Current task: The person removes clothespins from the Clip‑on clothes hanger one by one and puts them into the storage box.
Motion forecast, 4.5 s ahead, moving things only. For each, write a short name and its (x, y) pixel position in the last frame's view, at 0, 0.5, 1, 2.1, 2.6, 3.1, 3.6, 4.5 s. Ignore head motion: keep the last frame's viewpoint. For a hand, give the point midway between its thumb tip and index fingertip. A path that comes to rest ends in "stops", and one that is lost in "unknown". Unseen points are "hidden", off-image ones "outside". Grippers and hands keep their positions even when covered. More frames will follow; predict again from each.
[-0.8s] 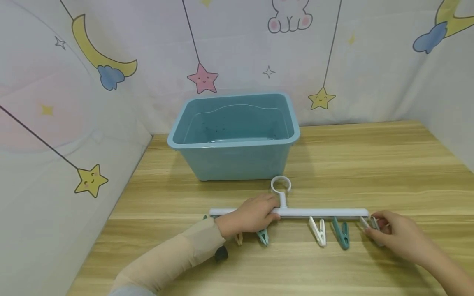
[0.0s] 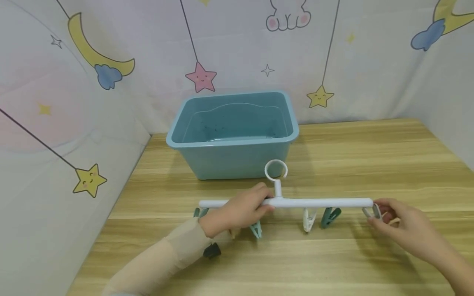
white clip-on clothes hanger: (279, 202) (272, 195) (262, 184) (244, 160) (240, 154) (235, 153) stops
gray clothespin: (373, 214) (374, 204) (372, 192) (352, 165) (339, 154) (337, 152) (339, 150) (343, 148)
dark teal clothespin: (330, 217) (329, 208) (324, 195) (308, 168) (303, 160) stops
white clothespin: (309, 220) (306, 211) (299, 197) (283, 168) (278, 160) stops
left hand: (270, 203) (262, 197) (251, 187) (235, 165) (232, 158) (228, 158) (229, 159) (230, 162)
right hand: (363, 210) (365, 200) (363, 189) (337, 163) (326, 153) (325, 153) (323, 150) (324, 147)

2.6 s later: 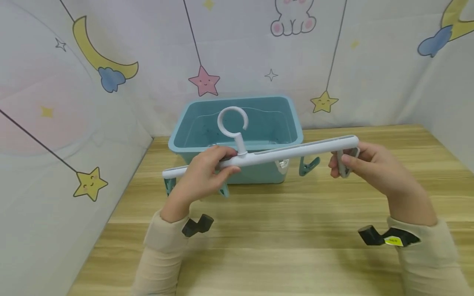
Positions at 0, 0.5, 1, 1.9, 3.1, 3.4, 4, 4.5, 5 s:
white clip-on clothes hanger: (244, 160) (239, 159) (240, 159) (240, 162) (244, 160) (243, 159) (225, 151) (224, 154) (226, 156)
gray clothespin: (347, 163) (346, 161) (348, 160) (352, 157) (351, 152) (352, 150) (336, 132) (304, 112) (288, 121)
dark teal clothespin: (307, 167) (303, 167) (306, 166) (306, 167) (305, 161) (305, 158) (293, 147) (292, 153) (293, 158)
white clothespin: (282, 166) (278, 165) (281, 165) (281, 167) (281, 162) (282, 160) (267, 151) (266, 155) (267, 160)
left hand: (235, 164) (231, 163) (232, 165) (233, 168) (237, 166) (237, 164) (221, 158) (219, 161) (220, 163)
right hand: (331, 160) (331, 160) (329, 157) (330, 154) (329, 141) (328, 139) (314, 126) (289, 115) (275, 126)

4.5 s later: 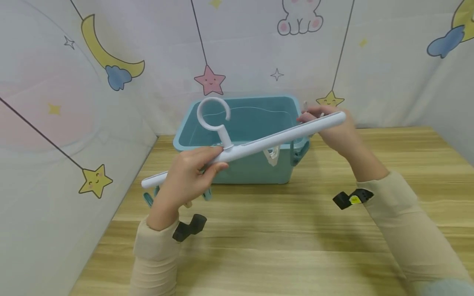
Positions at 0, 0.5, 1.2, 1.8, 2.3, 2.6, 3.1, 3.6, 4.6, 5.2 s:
white clip-on clothes hanger: (230, 154) (232, 156) (235, 158) (235, 158) (231, 155) (231, 154) (234, 155) (237, 156) (242, 158) (244, 159)
gray clothespin: (311, 113) (294, 121) hidden hidden hidden hidden hidden hidden hidden hidden
dark teal clothespin: (298, 154) (299, 159) (302, 163) (301, 165) (298, 158) (299, 157) (303, 157) (304, 158) (308, 161) (311, 161)
white clothespin: (272, 155) (273, 160) (276, 163) (275, 165) (273, 160) (273, 158) (276, 159) (279, 161) (282, 163) (283, 165)
left hand: (224, 160) (225, 162) (228, 164) (229, 165) (225, 162) (225, 160) (228, 161) (231, 162) (236, 164) (236, 165)
right hand: (295, 115) (281, 126) (280, 131) (284, 130) (305, 134) (310, 138) (303, 149) (295, 155) stops

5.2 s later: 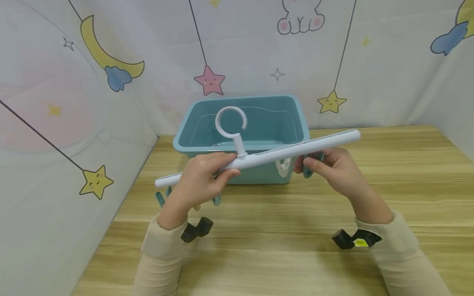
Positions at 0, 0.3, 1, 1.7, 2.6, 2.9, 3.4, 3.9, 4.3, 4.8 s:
white clip-on clothes hanger: (243, 161) (242, 161) (244, 158) (247, 157) (248, 156) (239, 152) (234, 150) stops
dark teal clothespin: (311, 163) (313, 163) (317, 158) (322, 153) (322, 149) (320, 141) (315, 129) (305, 122) (296, 124) (292, 126)
white clothespin: (283, 167) (282, 167) (283, 163) (285, 159) (286, 155) (280, 150) stops
left hand: (235, 167) (235, 167) (236, 166) (240, 163) (241, 162) (234, 159) (229, 158) stops
right hand: (296, 160) (296, 159) (299, 155) (302, 146) (304, 142) (304, 138) (298, 128) (289, 120) (283, 120) (281, 124)

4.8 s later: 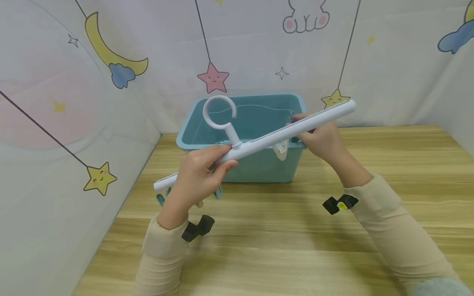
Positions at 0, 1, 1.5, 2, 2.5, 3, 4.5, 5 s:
white clip-on clothes hanger: (238, 150) (240, 152) (239, 152) (240, 152) (244, 154) (247, 156) (253, 160) (252, 159)
white clothespin: (281, 150) (282, 153) (281, 153) (283, 153) (288, 156) (290, 158) (296, 168) (296, 166)
left hand: (232, 157) (233, 159) (233, 158) (234, 159) (238, 161) (240, 163) (246, 166) (245, 166)
right hand: (285, 123) (287, 127) (291, 132) (291, 141) (283, 149) (280, 152) (283, 167) (281, 162)

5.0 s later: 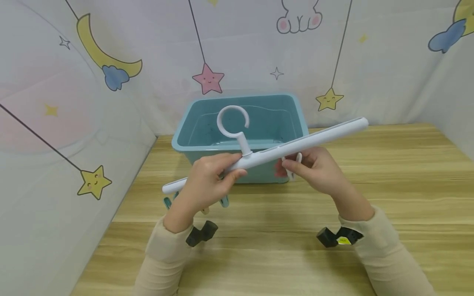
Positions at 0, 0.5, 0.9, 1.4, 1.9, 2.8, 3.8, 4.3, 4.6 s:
white clip-on clothes hanger: (248, 160) (247, 159) (248, 157) (249, 156) (246, 154) (232, 145) (233, 145) (236, 147) (238, 148)
white clothespin: (292, 166) (293, 163) (296, 160) (296, 158) (297, 154) (290, 131) (288, 132) (284, 136) (283, 137)
left hand: (241, 167) (241, 165) (241, 164) (244, 163) (240, 161) (227, 154) (228, 154) (231, 155) (232, 155)
right hand: (276, 163) (275, 160) (277, 160) (282, 152) (280, 149) (278, 131) (277, 128) (275, 130) (276, 132)

